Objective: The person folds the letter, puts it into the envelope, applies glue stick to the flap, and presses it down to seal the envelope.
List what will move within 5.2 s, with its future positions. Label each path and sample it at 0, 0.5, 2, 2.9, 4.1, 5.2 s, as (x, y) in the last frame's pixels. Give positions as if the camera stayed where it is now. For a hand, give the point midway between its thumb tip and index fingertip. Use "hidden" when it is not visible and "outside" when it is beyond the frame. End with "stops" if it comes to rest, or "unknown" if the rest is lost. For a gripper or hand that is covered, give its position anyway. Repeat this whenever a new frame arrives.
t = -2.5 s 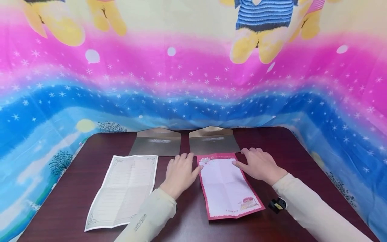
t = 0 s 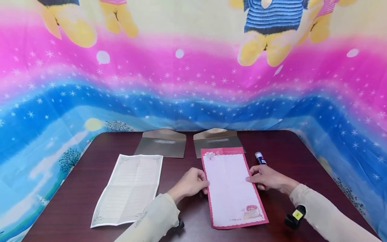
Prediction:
pink-bordered letter paper: (231, 185) (224, 179) (225, 175) (224, 190) (218, 190) (209, 170)
left hand: (210, 186) (206, 176) (199, 167) (201, 178) (206, 182) (196, 169)
right hand: (250, 180) (242, 176) (244, 167) (239, 166) (234, 155) (223, 171)

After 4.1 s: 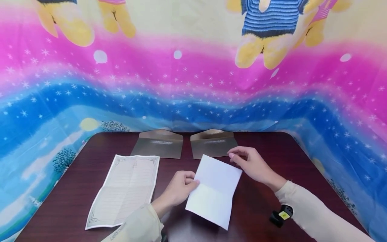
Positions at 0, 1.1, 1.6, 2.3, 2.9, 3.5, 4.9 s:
pink-bordered letter paper: (215, 191) (207, 171) (211, 181) (214, 189) (213, 207) (221, 191) (210, 172)
left hand: (203, 183) (193, 170) (196, 173) (200, 183) (210, 190) (205, 198) (202, 186)
right hand: (231, 156) (220, 171) (226, 170) (225, 173) (215, 179) (222, 167) (217, 175)

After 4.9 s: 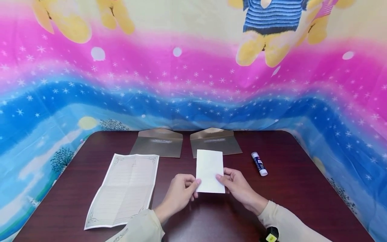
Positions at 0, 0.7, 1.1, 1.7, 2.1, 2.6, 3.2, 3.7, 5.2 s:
pink-bordered letter paper: (210, 171) (221, 163) (222, 162) (220, 161) (223, 162) (221, 162) (223, 161) (224, 160) (232, 160)
gold envelope: (215, 143) (215, 143) (215, 143) (215, 143) (212, 141) (211, 141) (211, 148) (208, 151) (213, 168)
left hand: (203, 186) (202, 162) (200, 156) (197, 151) (197, 153) (197, 154) (196, 157) (195, 153) (200, 157)
right hand: (217, 175) (228, 168) (229, 166) (227, 165) (230, 165) (229, 166) (230, 165) (231, 164) (240, 165)

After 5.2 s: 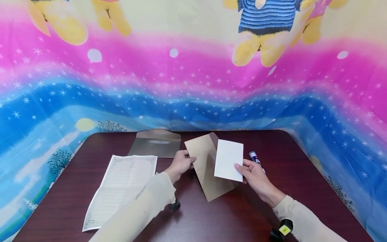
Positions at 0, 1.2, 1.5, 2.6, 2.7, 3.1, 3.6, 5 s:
pink-bordered letter paper: (229, 160) (224, 169) (228, 169) (226, 169) (225, 168) (224, 170) (223, 171) hidden
gold envelope: (209, 167) (208, 176) (207, 175) (206, 174) (206, 173) (207, 174) (211, 176) (216, 179)
left hand: (198, 157) (197, 165) (194, 163) (192, 162) (191, 161) (192, 162) (197, 164) (204, 171)
right hand: (237, 164) (231, 173) (235, 173) (232, 171) (232, 171) (229, 172) (224, 175) (221, 176)

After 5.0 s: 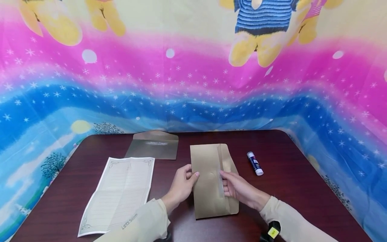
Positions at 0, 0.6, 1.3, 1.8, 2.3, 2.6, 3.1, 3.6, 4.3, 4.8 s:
gold envelope: (214, 180) (211, 177) (202, 167) (193, 158) (195, 157) (200, 156) (203, 164) (206, 168) (206, 179) (206, 180)
left hand: (201, 172) (200, 172) (192, 169) (190, 166) (191, 167) (184, 163) (179, 169) (181, 178) (179, 190) (180, 191)
right hand: (219, 177) (221, 172) (227, 172) (229, 172) (222, 173) (226, 170) (231, 172) (234, 175) (235, 186) (237, 186)

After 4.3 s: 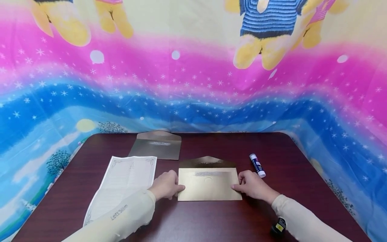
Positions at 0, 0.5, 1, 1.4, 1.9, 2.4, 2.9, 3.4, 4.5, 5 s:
blue and white glue stick: (258, 165) (258, 165) (258, 165) (258, 165) (257, 163) (258, 164) (253, 160) (238, 164) (210, 186) (212, 191)
left hand: (182, 190) (182, 191) (184, 190) (190, 184) (203, 184) (209, 190) (209, 191) (208, 183) (209, 186) (209, 192)
right hand: (238, 188) (239, 188) (240, 185) (245, 173) (257, 164) (261, 170) (256, 164) (242, 166) (211, 189) (208, 198)

